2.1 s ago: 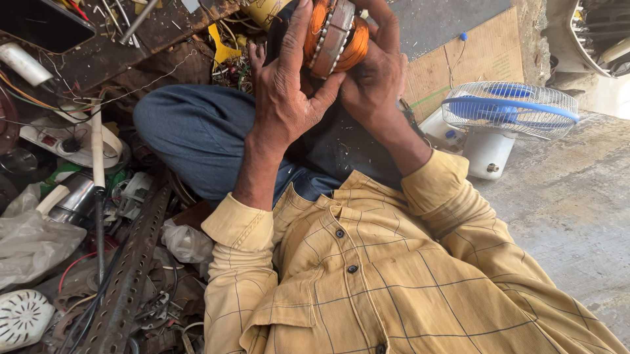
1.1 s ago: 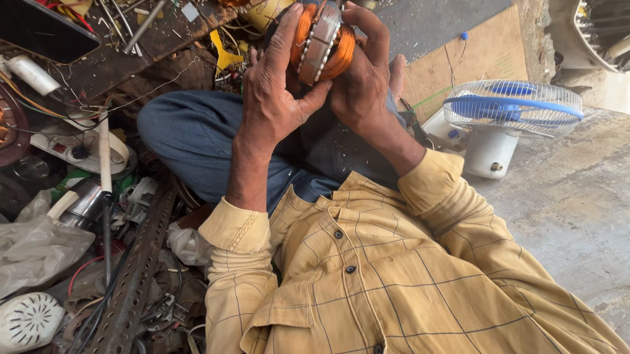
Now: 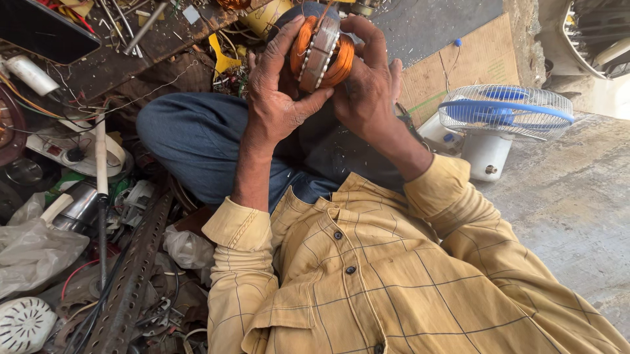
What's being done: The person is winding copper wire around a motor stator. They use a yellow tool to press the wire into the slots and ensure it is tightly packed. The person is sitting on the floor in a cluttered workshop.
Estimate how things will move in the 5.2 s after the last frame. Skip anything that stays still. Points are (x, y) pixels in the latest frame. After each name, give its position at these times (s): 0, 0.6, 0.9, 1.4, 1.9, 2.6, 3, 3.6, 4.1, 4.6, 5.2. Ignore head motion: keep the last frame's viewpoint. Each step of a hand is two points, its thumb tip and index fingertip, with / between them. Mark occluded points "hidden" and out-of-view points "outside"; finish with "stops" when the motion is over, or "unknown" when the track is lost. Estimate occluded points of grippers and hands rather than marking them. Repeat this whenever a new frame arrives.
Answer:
left hand: (333, 95)/(298, 30) (287, 70)/(277, 46) (293, 65)/(296, 57) (299, 56)/(305, 43) (300, 58)/(305, 41) (309, 68)/(311, 57) (306, 63)/(307, 47) (305, 60)/(308, 43) (308, 59)/(314, 45) (304, 62)/(309, 45) (324, 76)/(326, 27)
right hand: (335, 84)/(322, 56) (331, 73)/(328, 48) (327, 84)/(325, 58) (332, 81)/(328, 53) (337, 73)/(332, 50) (334, 70)/(331, 48) (329, 73)/(322, 50) (335, 76)/(340, 41) (338, 78)/(332, 42) (341, 69)/(329, 37) (333, 63)/(328, 33)

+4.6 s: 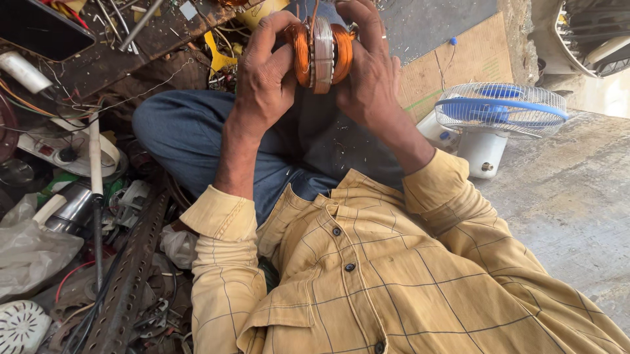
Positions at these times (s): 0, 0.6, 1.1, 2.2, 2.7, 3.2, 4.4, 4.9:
motor stator with copper windings: (322, 54) (328, 47) (323, 49) (328, 44) (328, 49) (325, 44) (306, 48) (304, 50)
left hand: (302, 57)/(308, 39) (323, 71)/(325, 20) (325, 81)/(326, 21) (325, 75)/(329, 20) (329, 79)/(328, 20) (326, 76)/(325, 16) (308, 95)/(280, 22) (304, 98)/(277, 24)
right hand: (340, 63)/(328, 30) (331, 58)/(326, 27) (331, 64)/(320, 36) (332, 52)/(325, 25) (330, 62)/(323, 27) (322, 53)/(316, 34) (332, 63)/(330, 44) (336, 54)/(335, 48)

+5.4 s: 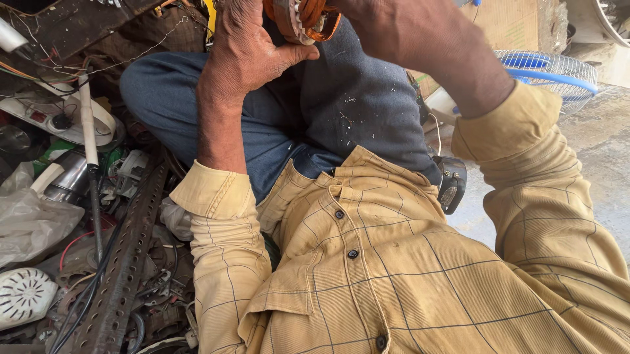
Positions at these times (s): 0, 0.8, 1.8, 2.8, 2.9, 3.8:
motor stator with copper windings: (299, 10) (298, 6) (299, 3) outside outside outside
left hand: (302, 67)/outside (307, 58)/outside (310, 55)/outside (320, 60)/outside (320, 60)/outside (337, 33)/outside
right hand: (351, 9)/outside (329, 14)/(321, 3) unknown

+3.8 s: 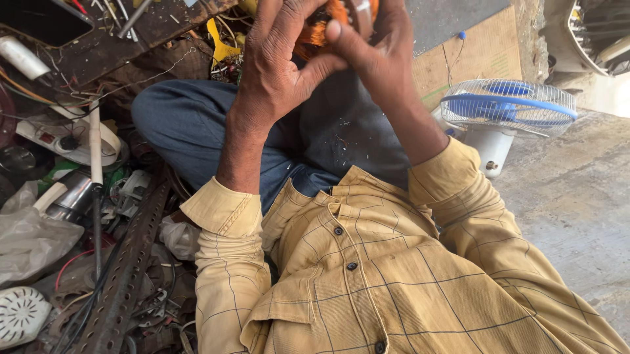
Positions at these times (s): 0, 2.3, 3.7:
motor stator with copper windings: (337, 17) outside (288, 7)
left hand: (344, 62)/outside outside (314, 58)/outside
right hand: (341, 30)/outside outside (322, 44)/(323, 17)

